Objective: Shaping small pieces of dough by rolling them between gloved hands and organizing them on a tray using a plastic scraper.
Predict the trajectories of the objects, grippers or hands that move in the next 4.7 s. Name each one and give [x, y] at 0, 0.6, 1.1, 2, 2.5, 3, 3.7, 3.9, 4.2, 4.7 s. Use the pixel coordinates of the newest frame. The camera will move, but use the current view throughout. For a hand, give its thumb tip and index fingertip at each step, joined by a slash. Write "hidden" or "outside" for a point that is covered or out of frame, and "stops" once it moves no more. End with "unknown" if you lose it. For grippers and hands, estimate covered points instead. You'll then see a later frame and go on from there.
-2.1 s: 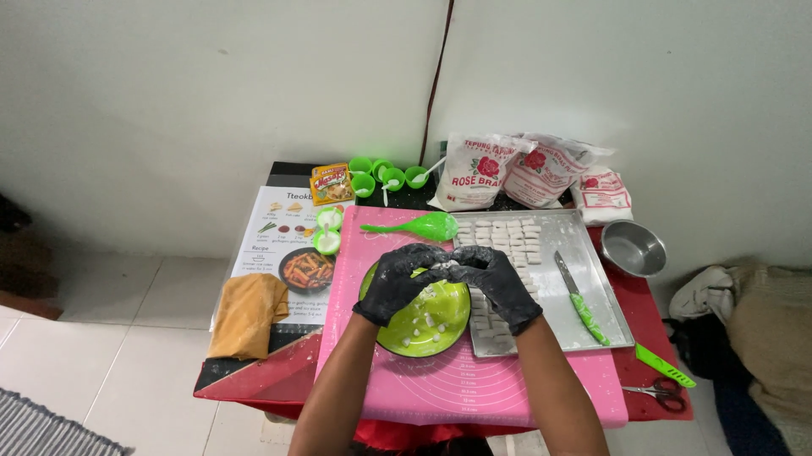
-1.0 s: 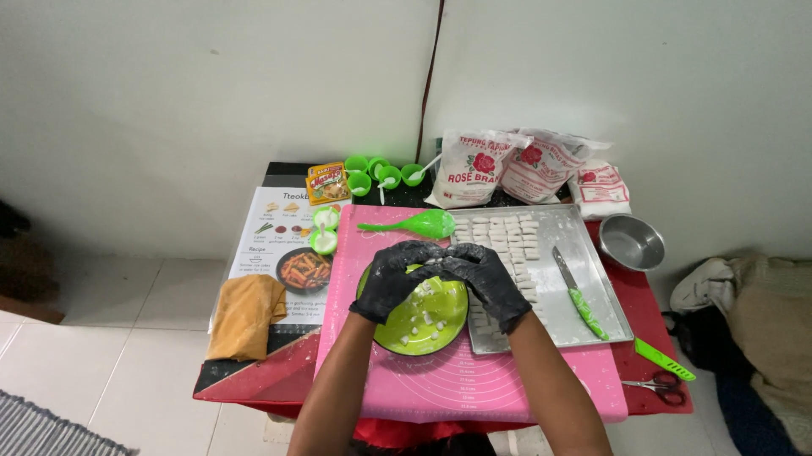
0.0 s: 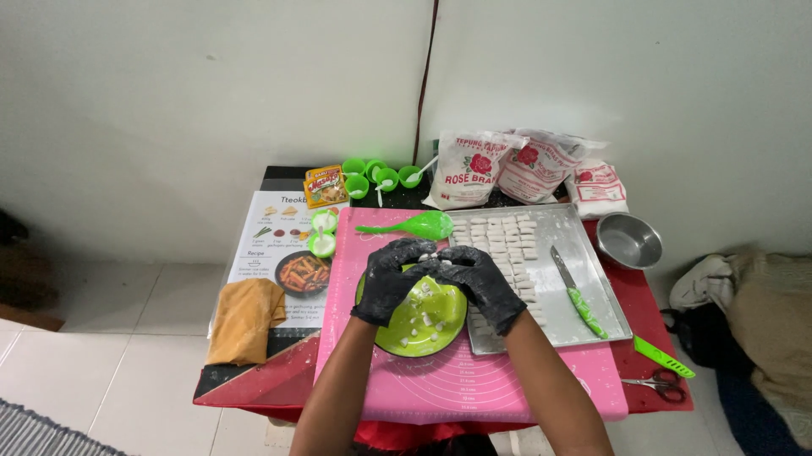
small white dough piece: [434, 257] [422, 256] [456, 250] [447, 261] [440, 258] [434, 256] [427, 249] [424, 247] [409, 244] hidden
left hand: [436, 262]/[429, 251] [432, 256]/[426, 245] [430, 294]/[427, 284] [434, 276]/[430, 253] [440, 271]/[435, 254] [435, 268]/[430, 253] [438, 264]/[434, 255] [428, 251]/[423, 236] [409, 242]/[415, 228] [375, 234]/[383, 264]
right hand: [433, 267]/[437, 252] [427, 264]/[427, 255] [455, 247]/[455, 241] [443, 260]/[446, 249] [435, 252]/[438, 245] [445, 249]/[444, 245] [443, 254]/[443, 251] [437, 252]/[435, 246] [441, 251]/[436, 244] [620, 222]/[626, 220]

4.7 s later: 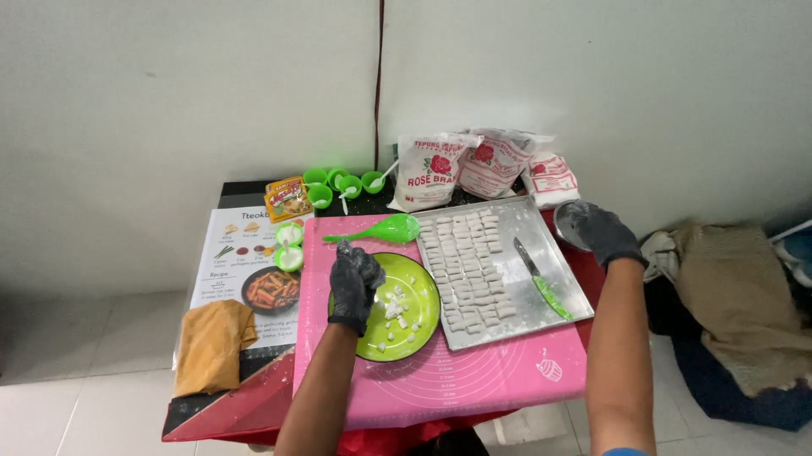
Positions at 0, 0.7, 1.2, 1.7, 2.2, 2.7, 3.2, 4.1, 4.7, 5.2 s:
left hand: [344, 241]/[355, 270] [366, 245]/[375, 235] [364, 246]/[382, 238] [367, 246]/[383, 234] [365, 242]/[385, 230] [361, 251]/[378, 226] [365, 260]/[382, 231] [368, 241]/[392, 242] [355, 240]/[383, 239] [371, 244]/[382, 237]
right hand: [575, 208]/[580, 206] [567, 208]/[572, 206] [496, 240]/[488, 211] [381, 290]/[377, 264] [377, 319]/[370, 260] [387, 307]/[379, 261] [380, 314]/[377, 273] [374, 332]/[368, 277] [376, 325]/[368, 286] [406, 291]/[399, 264]

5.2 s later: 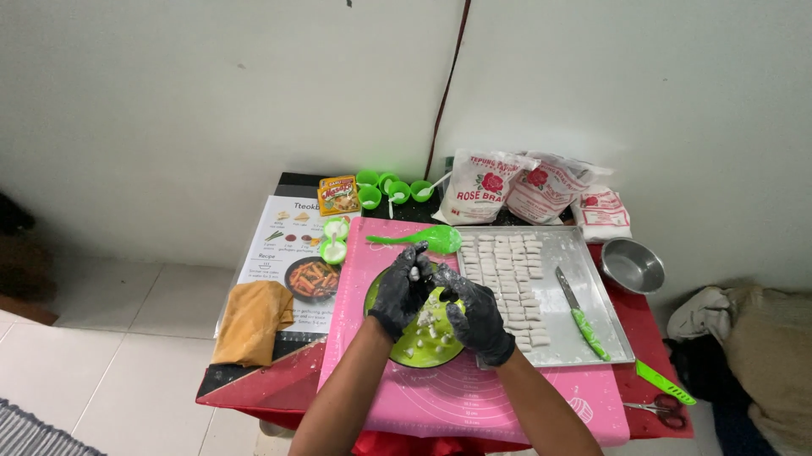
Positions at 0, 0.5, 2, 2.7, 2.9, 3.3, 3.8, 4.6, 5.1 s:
left hand: [412, 250]/[424, 246] [396, 249]/[409, 252] [409, 245]/[418, 235] [411, 248]/[416, 260] [409, 243]/[409, 266] [417, 246]/[409, 273] [414, 250]/[423, 244] [395, 244]/[409, 232] [402, 248]/[408, 228]
right hand: [444, 301]/[440, 274] [457, 296]/[435, 288] [475, 267]/[456, 254] [481, 263]/[457, 252] [478, 263]/[456, 252] [476, 263]/[454, 252] [474, 265]/[453, 254] [470, 268]/[449, 258] [467, 269]/[444, 260]

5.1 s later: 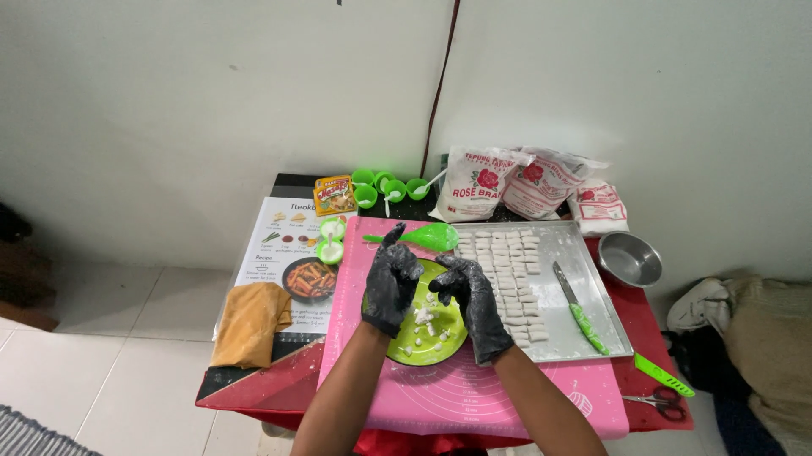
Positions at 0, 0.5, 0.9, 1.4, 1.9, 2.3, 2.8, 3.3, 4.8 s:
small white dough piece: hidden hidden [400, 267] [403, 269] [406, 270] [408, 272] [413, 273] [424, 279] [438, 259]
left hand: [399, 247]/[404, 227] [398, 245]/[405, 226] [402, 247]/[404, 228] [392, 245]/[405, 245] [393, 242]/[406, 233] [411, 248]/[411, 234] [428, 265]/[420, 234] [427, 242]/[441, 238] [445, 258]/[449, 245]
right hand: [464, 267]/[442, 259] [465, 265]/[443, 259] [463, 266]/[441, 259] [462, 267]/[440, 261] [460, 267]/[438, 261] [460, 266]/[437, 259] [431, 284]/[437, 265] [420, 284]/[422, 268] [460, 262]/[453, 260]

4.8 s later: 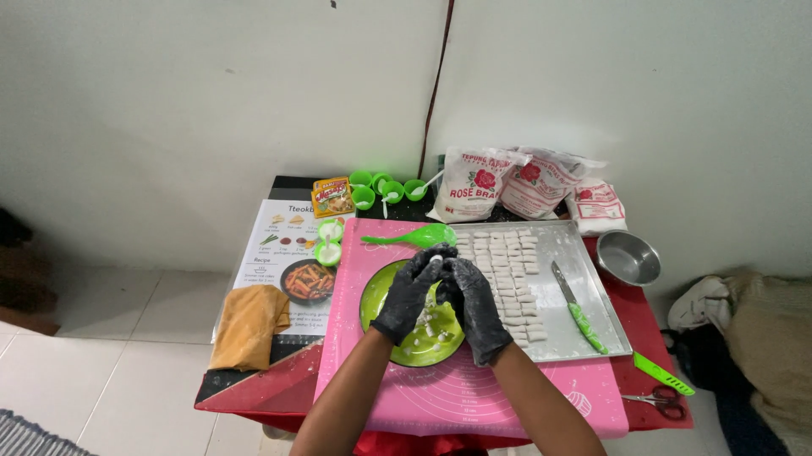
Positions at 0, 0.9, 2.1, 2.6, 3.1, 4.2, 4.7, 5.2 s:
small white dough piece: [436, 260] [404, 260] hidden hidden [400, 268] [403, 274] [412, 277] hidden
left hand: [442, 258]/[447, 245] [405, 250]/[412, 257] [396, 248]/[404, 271] [399, 244]/[406, 261] [404, 247]/[411, 248] [395, 249]/[419, 254] [417, 255]/[417, 232] [401, 242]/[439, 233]
right hand: [459, 262]/[452, 260] [465, 264]/[444, 266] [468, 259]/[449, 264] [467, 260]/[448, 264] [468, 260]/[447, 265] [464, 264]/[444, 265] [463, 266]/[442, 264] [415, 294]/[418, 273]

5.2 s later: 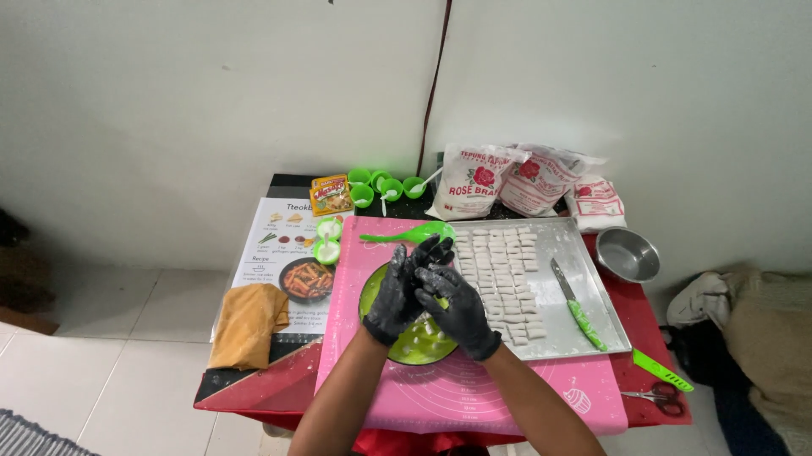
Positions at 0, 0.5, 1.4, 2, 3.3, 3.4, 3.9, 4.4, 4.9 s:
small white dough piece: hidden hidden [449, 278] [426, 272] [409, 266] [405, 263] [403, 264] [400, 265] [412, 257]
left hand: [401, 240]/[440, 231] [392, 251]/[425, 239] [466, 280]/[460, 265] [444, 270]/[440, 269] [409, 250]/[419, 256] [403, 243]/[418, 254] [387, 240]/[400, 271] [389, 240]/[407, 257] [411, 248]/[421, 235]
right hand: [415, 292]/[418, 271] [434, 270]/[434, 263] [455, 264]/[448, 248] [467, 255]/[450, 245] [463, 257]/[446, 250] [464, 257]/[446, 251] [464, 258]/[444, 253] [459, 259]/[441, 254] [464, 255]/[446, 251]

